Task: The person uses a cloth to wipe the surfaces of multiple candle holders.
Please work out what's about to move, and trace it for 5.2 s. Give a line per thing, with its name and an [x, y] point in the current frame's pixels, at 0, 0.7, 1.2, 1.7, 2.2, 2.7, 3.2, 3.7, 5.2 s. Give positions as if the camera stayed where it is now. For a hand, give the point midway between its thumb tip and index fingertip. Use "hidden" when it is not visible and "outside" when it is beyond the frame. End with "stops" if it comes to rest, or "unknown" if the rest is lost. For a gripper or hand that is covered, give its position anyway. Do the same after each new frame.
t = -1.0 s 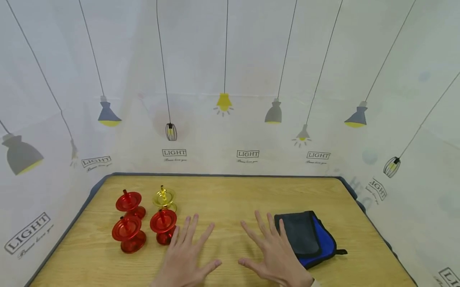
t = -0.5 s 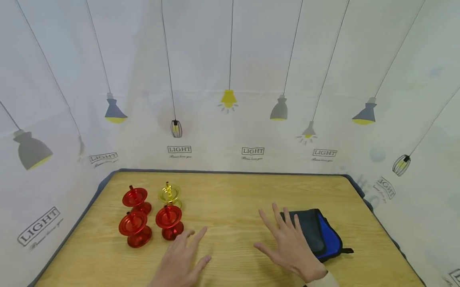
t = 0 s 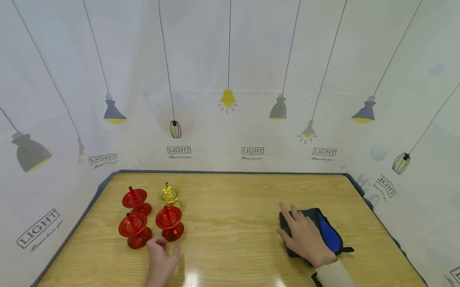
red metal candle holder: [170, 223] [170, 222] [181, 225] [202, 226] [220, 227] [226, 228] [227, 230] [229, 236] [231, 239]
grey and blue cloth: [313, 234] [313, 234] [309, 235] [297, 243] [261, 238] [256, 243] [257, 246] [255, 250] [256, 250]
left hand: [176, 237] [172, 218] [179, 219] [203, 217] [222, 219] [229, 222] [232, 223] [237, 229] [239, 231]
right hand: [276, 212] [283, 219] [282, 225] [274, 221] [256, 211] [249, 213] [254, 213] [248, 218] [250, 217]

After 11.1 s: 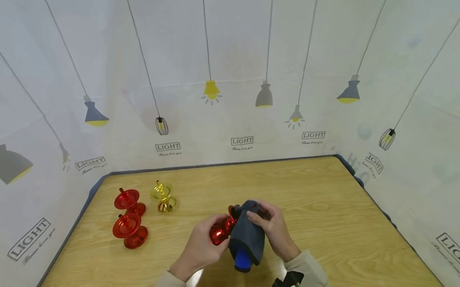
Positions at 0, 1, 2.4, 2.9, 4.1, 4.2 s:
left hand: [232, 224] [235, 223] [232, 223] [236, 228] [223, 219] [223, 218]
right hand: [245, 205] [246, 206] [248, 204] [247, 209] [228, 212] [227, 211]

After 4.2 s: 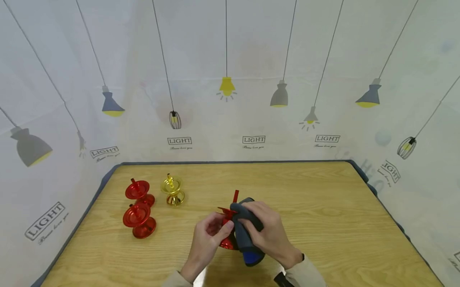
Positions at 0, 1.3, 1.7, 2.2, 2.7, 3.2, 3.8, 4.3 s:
grey and blue cloth: [249, 233] [247, 230] [248, 229] [247, 230] [251, 230] stops
right hand: [238, 210] [240, 206] [240, 206] [240, 207] [244, 205] stops

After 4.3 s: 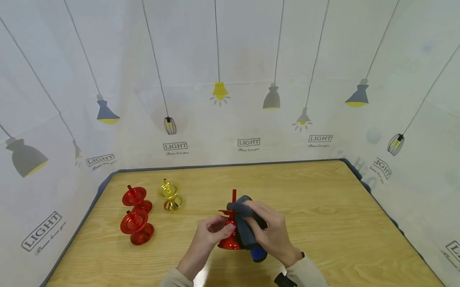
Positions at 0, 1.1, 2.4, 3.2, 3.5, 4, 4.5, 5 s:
red metal candle holder: [231, 225] [232, 225] [233, 224] [236, 220] [241, 221] [242, 220] [242, 223] [243, 227]
grey and blue cloth: [249, 227] [250, 226] [250, 227] [253, 222] [257, 225] [259, 224] [259, 226] [262, 231]
left hand: [237, 219] [238, 218] [238, 218] [243, 215] [246, 217] [245, 216] [246, 217] [246, 222]
right hand: [242, 207] [243, 208] [245, 204] [246, 203] [252, 204] stops

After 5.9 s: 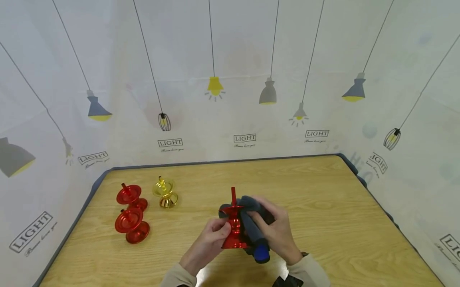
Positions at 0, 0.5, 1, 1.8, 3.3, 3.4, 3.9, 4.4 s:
red metal candle holder: [234, 223] [235, 221] [235, 222] [229, 208] [230, 210] [231, 209] [229, 213] [230, 208]
left hand: [240, 219] [240, 216] [239, 216] [232, 205] [229, 206] [229, 207] [232, 207] [232, 204]

